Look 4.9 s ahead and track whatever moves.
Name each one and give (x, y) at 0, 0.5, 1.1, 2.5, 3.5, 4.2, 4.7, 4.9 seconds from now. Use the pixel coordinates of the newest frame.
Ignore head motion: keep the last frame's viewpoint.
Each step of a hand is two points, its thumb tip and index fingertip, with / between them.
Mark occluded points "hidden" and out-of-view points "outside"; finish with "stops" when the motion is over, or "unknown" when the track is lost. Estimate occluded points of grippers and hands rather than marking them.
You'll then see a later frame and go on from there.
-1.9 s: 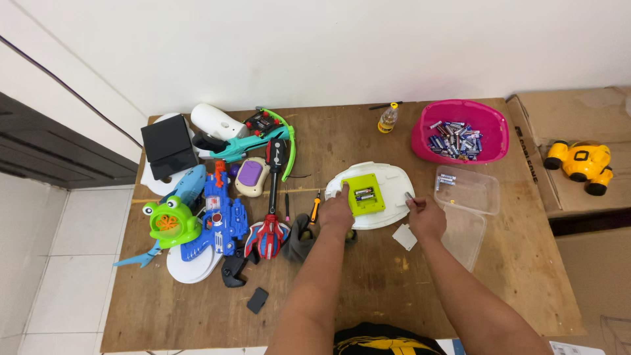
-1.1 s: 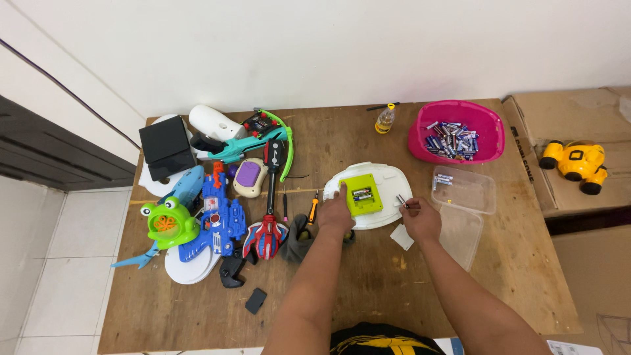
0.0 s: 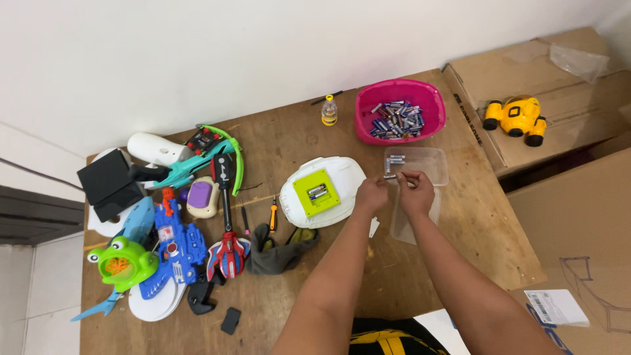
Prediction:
black and silver AA battery: (391, 177) (404, 160) (401, 160) (401, 166) stops
black and silver AA battery: (318, 195) (318, 195) (318, 195) (322, 189) (318, 190) (318, 194) (320, 190) (345, 174)
left hand: (382, 187)/(383, 180) (404, 170)/(397, 158) (400, 167)/(401, 159) (318, 210)/(292, 182) (315, 210)/(293, 182) (311, 207)/(296, 183) (319, 211)/(296, 185) (328, 198)/(309, 183)
right hand: (398, 174)/(405, 174) (415, 159)/(418, 160) (412, 157)/(418, 155) (312, 197)/(320, 183) (307, 192)/(320, 179) (312, 204)/(316, 193) (322, 190)/(328, 187) (340, 178)/(345, 177)

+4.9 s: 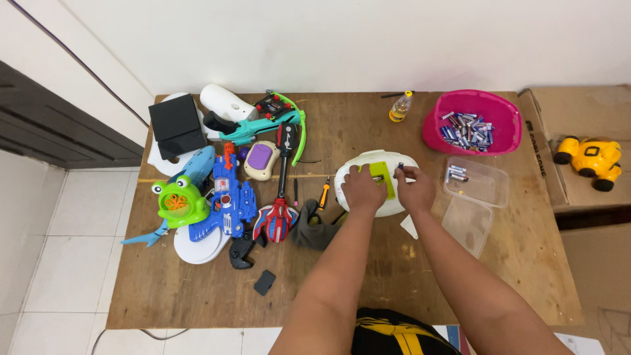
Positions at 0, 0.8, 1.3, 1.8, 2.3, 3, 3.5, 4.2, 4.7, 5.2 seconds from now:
black and silver AA battery: (401, 169) (452, 184) (470, 172) (464, 177) (461, 173) (451, 180) stops
left hand: (383, 188)/(366, 169) (450, 192)/(451, 184) (462, 185)/(454, 174) (466, 189)/(455, 177) (471, 181)/(459, 172) (383, 185)/(376, 170) (363, 198)/(346, 180) (359, 199)/(345, 183) (362, 202)/(348, 187) (378, 192)/(370, 180)
right hand: (398, 171)/(402, 171) (466, 184)/(462, 186) (470, 170)/(472, 173) (472, 179)/(473, 178) (468, 173)/(475, 173) (388, 185)/(389, 178) (376, 188)/(378, 174) (382, 183)/(380, 173) (375, 188)/(377, 175) (391, 180)/(391, 178)

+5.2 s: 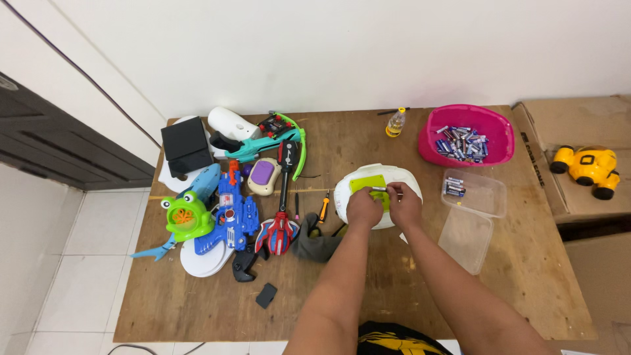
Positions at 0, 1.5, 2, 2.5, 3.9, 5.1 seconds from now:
black and silver AA battery: (380, 188) (461, 181) (460, 183) (459, 189) hidden hidden
white battery cover: (403, 238) (403, 238) (403, 238) (403, 238) (408, 224) (407, 212)
left hand: (378, 200)/(370, 189) (478, 197)/(466, 187) (478, 198)/(462, 180) (466, 202)/(453, 192) (364, 218)/(359, 212) (400, 212)/(395, 208)
right hand: (390, 188)/(390, 186) (474, 176)/(473, 190) (469, 176)/(469, 188) (470, 181)/(471, 182) (411, 223)/(407, 214) (414, 214)/(417, 204)

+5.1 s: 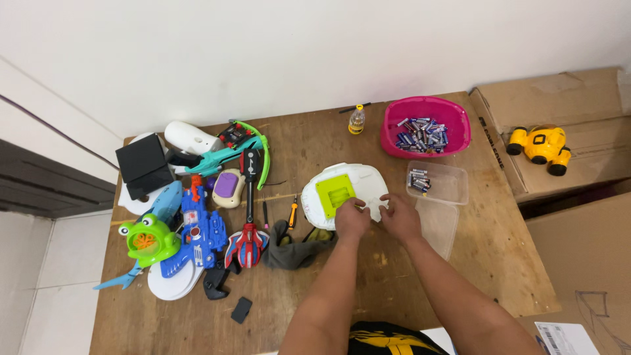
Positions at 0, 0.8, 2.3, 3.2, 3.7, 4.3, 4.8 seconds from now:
dark grey cloth: (292, 251) (292, 251) (292, 251) (292, 251) (292, 251) (313, 253) (312, 248)
handful of blue and silver batteries: hidden hidden (432, 121) (412, 148) (352, 204) (343, 219) (346, 220)
left hand: (368, 210)/(363, 207) (409, 125)/(411, 116) (417, 125)/(411, 109) (400, 154)/(405, 145) (332, 208)/(323, 201) (283, 236)/(272, 222) (296, 232)/(289, 230)
right hand: (381, 210)/(383, 200) (423, 122)/(430, 109) (426, 124)/(432, 115) (411, 146)/(415, 144) (348, 204)/(353, 197) (341, 211)/(342, 210) (345, 209)/(343, 210)

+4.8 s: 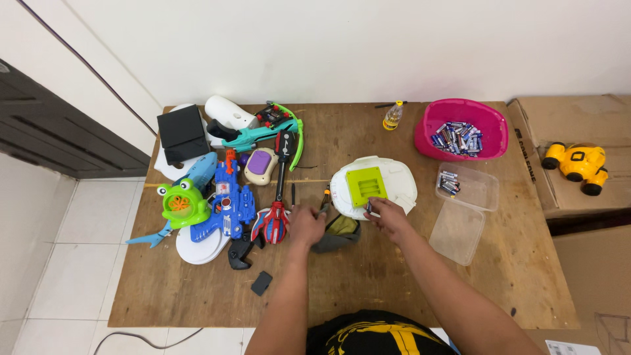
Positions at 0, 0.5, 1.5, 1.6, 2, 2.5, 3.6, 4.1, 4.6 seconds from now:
dark grey cloth: (333, 235) (355, 214) (362, 221) (363, 221) (366, 220) (341, 226) stops
handful of blue and silver batteries: (372, 210) (384, 192) (385, 178) (383, 182) (384, 182) (384, 190) stops
left hand: (322, 215)/(316, 212) (359, 179)/(362, 172) (371, 179)/(371, 177) (371, 179)/(371, 175) (365, 175)/(367, 179) (380, 177)/(374, 176) (379, 181)/(377, 184) stops
right hand: (372, 199)/(369, 200) (387, 187)/(381, 183) (391, 180)/(382, 174) (386, 179)/(378, 179) (389, 177)/(379, 180) (392, 173)/(374, 187) (394, 171)/(389, 197) (390, 169)/(385, 188) (390, 172)/(384, 193)

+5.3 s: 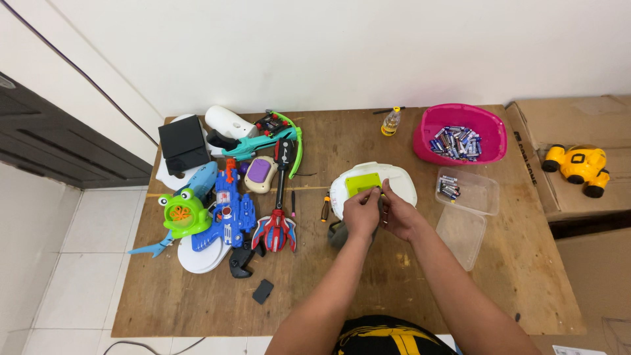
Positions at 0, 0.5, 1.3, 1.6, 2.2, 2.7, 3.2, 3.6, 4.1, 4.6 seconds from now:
dark grey cloth: (338, 234) (361, 221) (366, 226) (364, 227) (362, 228) (364, 234) (363, 230) (362, 233) stops
left hand: (375, 189)/(374, 189) (355, 185)/(361, 185) (365, 189)/(368, 189) (366, 191)/(367, 189) (363, 188)/(364, 185) (362, 187)/(361, 182) (358, 186)/(359, 180) (363, 188)/(364, 182) stops
right hand: (389, 182)/(372, 198) (385, 190)/(377, 189) (379, 190)/(379, 187) (375, 196)/(373, 187) (383, 189)/(371, 190) (384, 186)/(373, 193) (378, 191)/(366, 189) (378, 191)/(367, 188) (378, 185)/(369, 190) (377, 191)/(370, 194)

